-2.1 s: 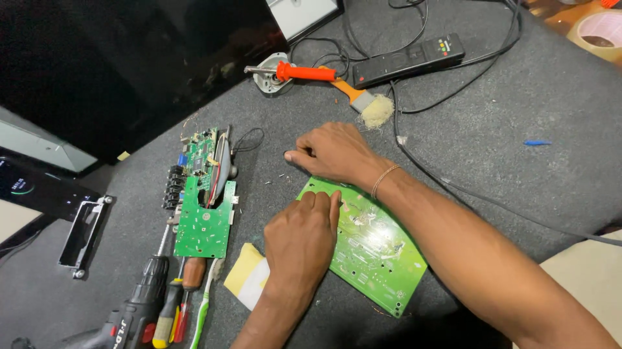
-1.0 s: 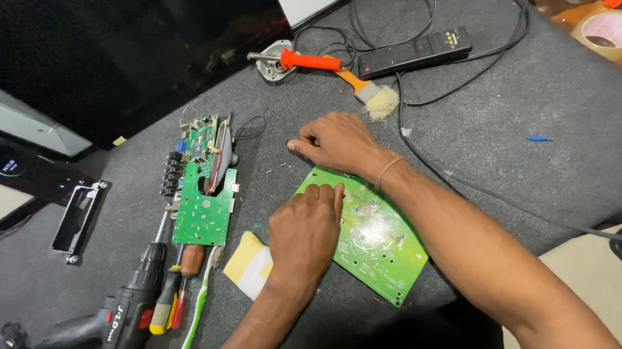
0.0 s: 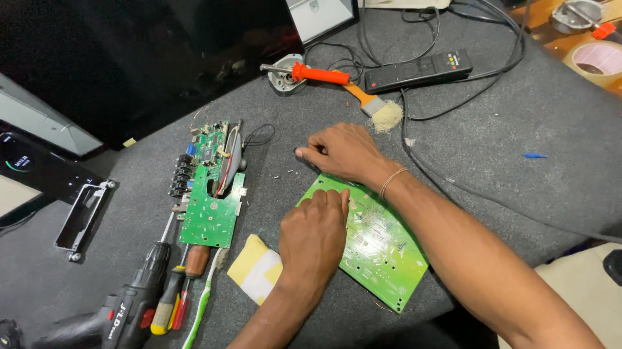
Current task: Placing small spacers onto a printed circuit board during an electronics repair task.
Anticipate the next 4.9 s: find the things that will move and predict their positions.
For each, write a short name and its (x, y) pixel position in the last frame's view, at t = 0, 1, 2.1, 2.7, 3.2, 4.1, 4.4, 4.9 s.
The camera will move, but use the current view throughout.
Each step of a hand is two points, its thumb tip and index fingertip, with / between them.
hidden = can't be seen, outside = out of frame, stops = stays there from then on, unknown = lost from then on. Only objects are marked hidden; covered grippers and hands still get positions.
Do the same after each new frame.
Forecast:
small flat dark metal blade: hidden (338, 200) (275, 171) hidden hidden (278, 174) stops
left hand: (346, 192)/(333, 211) (330, 191)/(318, 216) (259, 168)/(275, 204) (265, 165)/(284, 200) (266, 165)/(282, 205) (267, 165)/(272, 209) (255, 164)/(273, 196) (273, 176)/(275, 191)
right hand: (301, 152)/(320, 162) (299, 150)/(330, 160) (267, 178)/(260, 169) (269, 186)/(266, 176) (268, 183)/(269, 171) (278, 173)/(281, 164) (278, 155)/(280, 157) (274, 163)/(280, 166)

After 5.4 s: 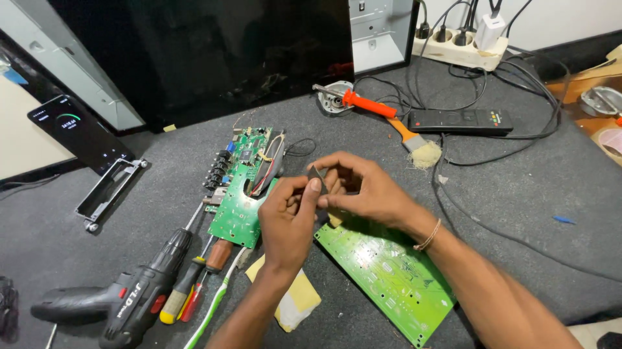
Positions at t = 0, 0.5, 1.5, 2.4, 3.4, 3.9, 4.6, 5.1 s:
light green rectangular circuit board: (385, 271) (397, 260) stops
small flat dark metal blade: (317, 179) (401, 176) (405, 226) (392, 234) (387, 233) hidden hidden hidden
left hand: (311, 183)/(316, 183) (361, 219)/(350, 195) (367, 221)/(355, 199) (366, 221)/(353, 199) (374, 222)/(354, 199) (371, 223)/(353, 199) (371, 222)/(353, 199) (373, 223)/(353, 194)
right hand: (319, 205)/(311, 166) (396, 195)/(389, 168) (414, 243)/(401, 225) (419, 244)/(394, 234) (407, 245)/(390, 235) (410, 245)/(385, 236) stops

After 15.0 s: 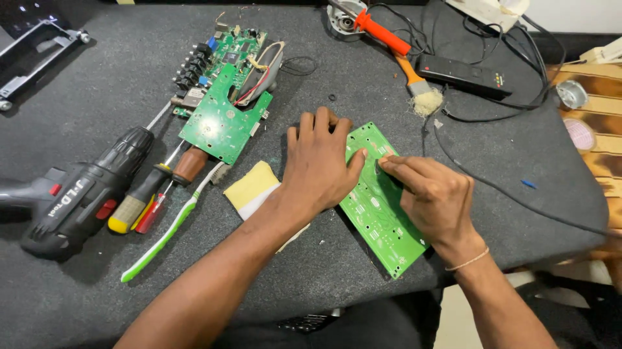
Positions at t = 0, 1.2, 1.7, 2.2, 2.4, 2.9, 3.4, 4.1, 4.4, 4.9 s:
right hand: (405, 176)/(385, 173) (413, 186)/(387, 176) (407, 184)/(384, 181) (409, 188)/(386, 181) (408, 180)/(383, 178) (403, 179)/(384, 175) (409, 191)/(385, 182) (406, 189)/(386, 182) (407, 195)/(387, 183) (415, 177)/(391, 171)

